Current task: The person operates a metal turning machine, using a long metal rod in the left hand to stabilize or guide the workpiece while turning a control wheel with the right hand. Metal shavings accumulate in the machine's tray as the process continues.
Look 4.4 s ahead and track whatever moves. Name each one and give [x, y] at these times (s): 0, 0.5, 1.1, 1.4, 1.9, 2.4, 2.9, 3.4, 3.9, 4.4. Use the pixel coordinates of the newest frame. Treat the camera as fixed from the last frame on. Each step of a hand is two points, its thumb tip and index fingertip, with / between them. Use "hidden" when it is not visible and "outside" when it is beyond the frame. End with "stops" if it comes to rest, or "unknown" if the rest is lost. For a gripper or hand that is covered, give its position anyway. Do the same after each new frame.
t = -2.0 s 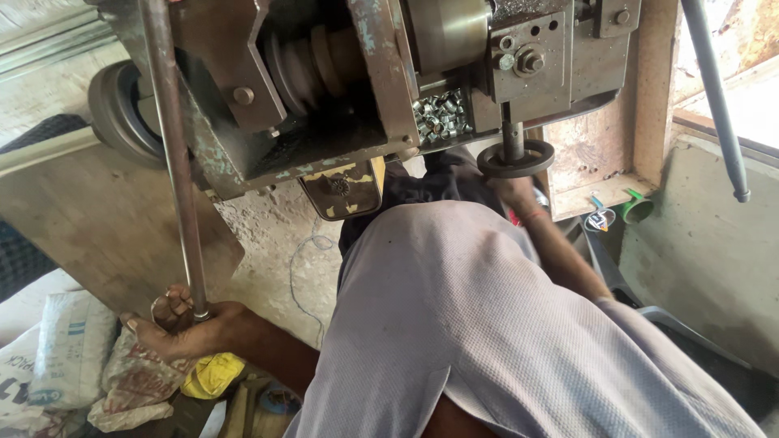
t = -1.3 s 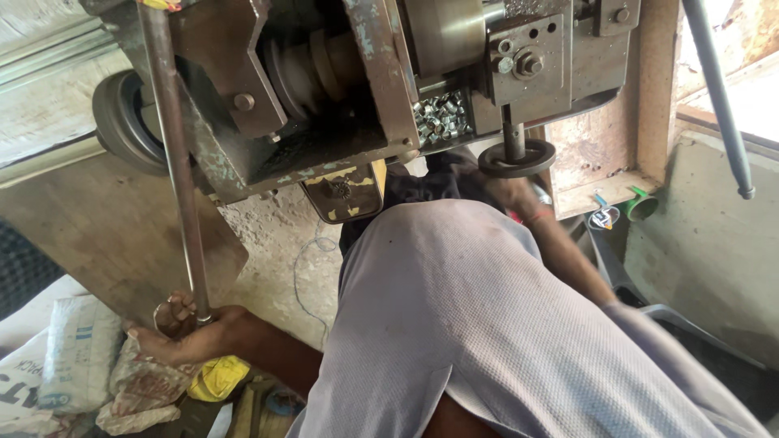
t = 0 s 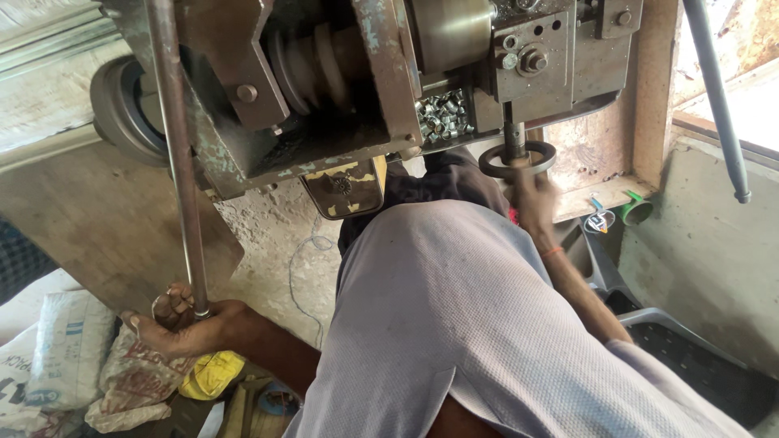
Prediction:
left hand: [153, 321]/[128, 314] [168, 307]/[134, 317] [134, 336]/[135, 312] [135, 335]/[129, 311] [137, 330]/[130, 309] [138, 331]/[135, 309] [187, 294]/[153, 323] [139, 335]/[142, 311] [143, 332]/[126, 310] [148, 332]/[127, 312]
right hand: [519, 166]/[505, 182] [498, 181]/[497, 184] [517, 174]/[511, 165] [488, 177]/[488, 177] [570, 150]/[530, 174] [486, 167]/[490, 171] [498, 166]/[498, 161] [514, 171]/[514, 164] [567, 155]/[535, 158] [557, 157]/[528, 179]

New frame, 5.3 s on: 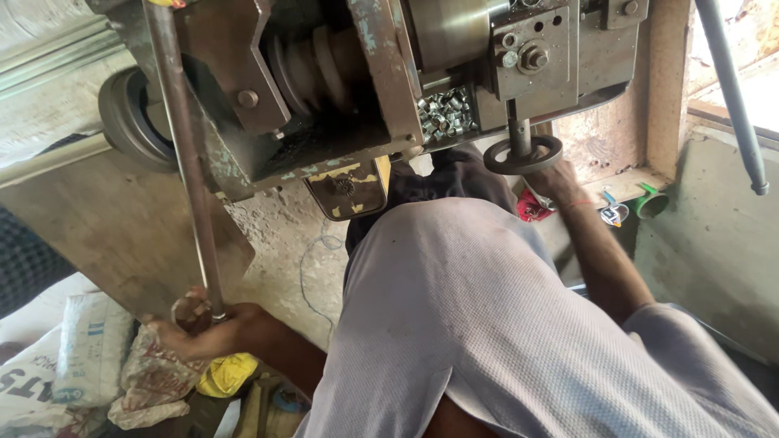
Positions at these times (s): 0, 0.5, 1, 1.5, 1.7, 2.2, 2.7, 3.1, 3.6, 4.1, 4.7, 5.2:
right hand: [510, 161]/[505, 152] [509, 174]/[507, 164] [577, 145]/[537, 162] [507, 165]/[504, 179] [511, 163]/[512, 161] [516, 161]/[507, 154] [518, 164]/[516, 158] [576, 152]/[540, 158] [539, 159]/[521, 179] [519, 178]/[511, 174] [517, 174]/[511, 165] [561, 152]/[534, 157]

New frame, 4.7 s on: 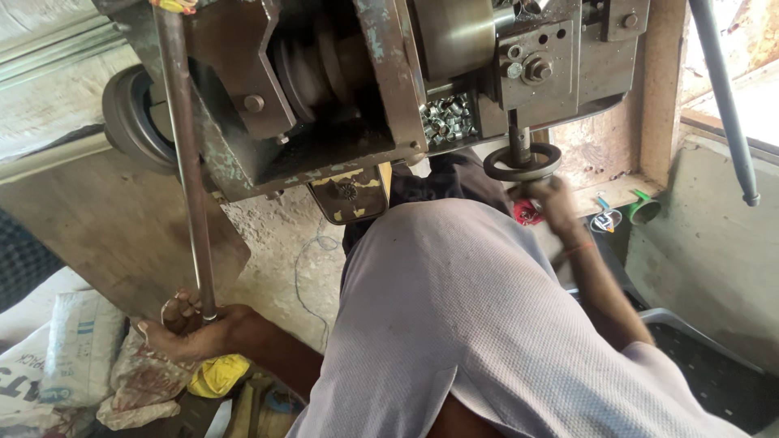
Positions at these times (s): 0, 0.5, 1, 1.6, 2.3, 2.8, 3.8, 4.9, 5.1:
left hand: [149, 333]/[149, 309] [148, 332]/[155, 310] [155, 331]/[138, 314] [152, 337]/[142, 312] [150, 337]/[137, 317] [155, 329]/[143, 310] [163, 324]/[138, 319] [155, 329]/[148, 310] [153, 330]/[150, 310]
right hand: [516, 179]/[510, 170] [562, 158]/[534, 162] [558, 161]/[535, 173] [508, 188]/[498, 184] [524, 172]/[521, 159] [581, 152]/[544, 154] [503, 188]/[500, 190] [578, 155]/[545, 158] [583, 149]/[544, 176]

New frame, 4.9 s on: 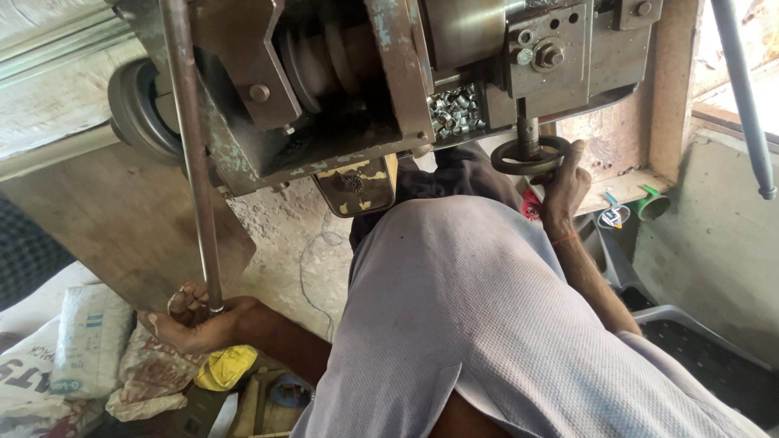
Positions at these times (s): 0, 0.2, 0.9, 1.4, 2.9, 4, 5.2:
right hand: [581, 148]/[548, 151] [586, 142]/[546, 170] [535, 157]/[531, 159] [509, 160]/[503, 149] [497, 166]/[496, 166] [530, 165]/[528, 154] [504, 164]/[502, 174]

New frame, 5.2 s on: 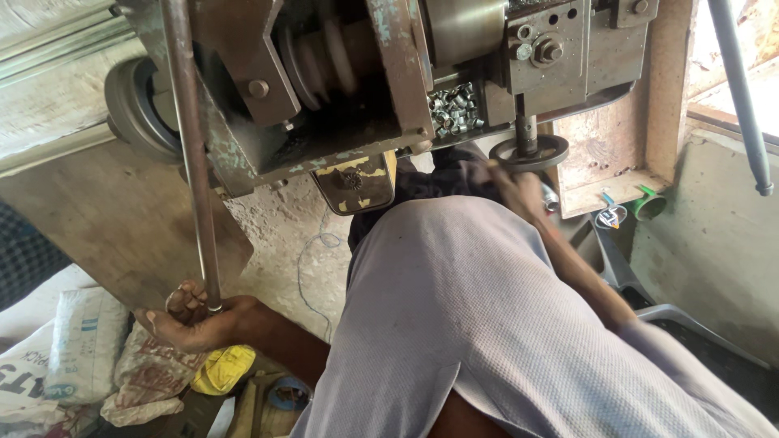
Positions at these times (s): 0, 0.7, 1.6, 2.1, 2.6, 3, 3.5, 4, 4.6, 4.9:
left hand: [154, 319]/[142, 302] [158, 324]/[149, 301] [154, 324]/[156, 302] [158, 322]/[150, 300] [155, 326]/[147, 302] [145, 330]/[151, 304] [149, 324]/[160, 303] [156, 323]/[150, 305] [151, 321]/[136, 301] [159, 325]/[147, 303]
right hand: [504, 163]/[502, 174] [507, 159]/[500, 152] [586, 147]/[547, 157] [526, 159]/[514, 175] [510, 182]/[503, 173] [509, 173]/[505, 165] [512, 166]/[509, 172] [593, 142]/[554, 175] [544, 160]/[535, 162] [503, 164]/[499, 162]

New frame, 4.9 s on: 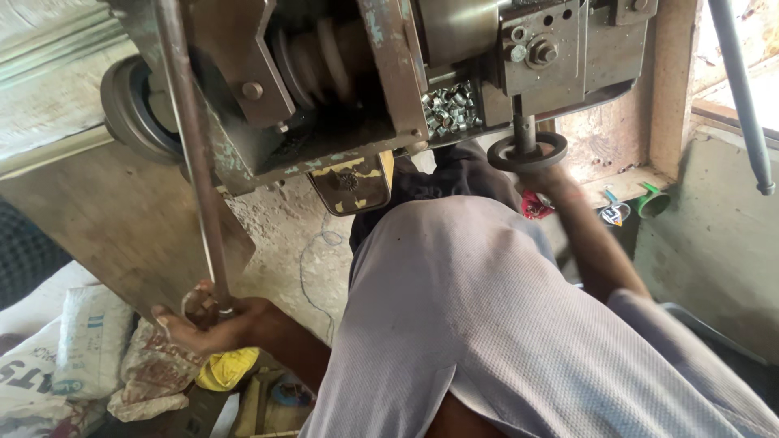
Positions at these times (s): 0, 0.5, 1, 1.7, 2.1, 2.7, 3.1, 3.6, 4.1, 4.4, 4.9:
left hand: [168, 327]/[157, 305] [164, 323]/[156, 305] [162, 325]/[148, 308] [166, 324]/[170, 303] [169, 326]/[161, 303] [164, 324]/[169, 305] [156, 326]/[156, 307] [165, 324]/[154, 308] [166, 325]/[154, 304] [178, 315]/[156, 307] [164, 327]/[169, 305]
right hand: [508, 165]/[504, 162] [531, 165]/[531, 153] [590, 144]/[553, 157] [524, 166]/[518, 177] [539, 166]/[530, 172] [516, 177]/[515, 171] [517, 165]/[515, 169] [599, 141]/[555, 166] [533, 158]/[531, 158] [513, 175]/[508, 170] [537, 169]/[533, 160]

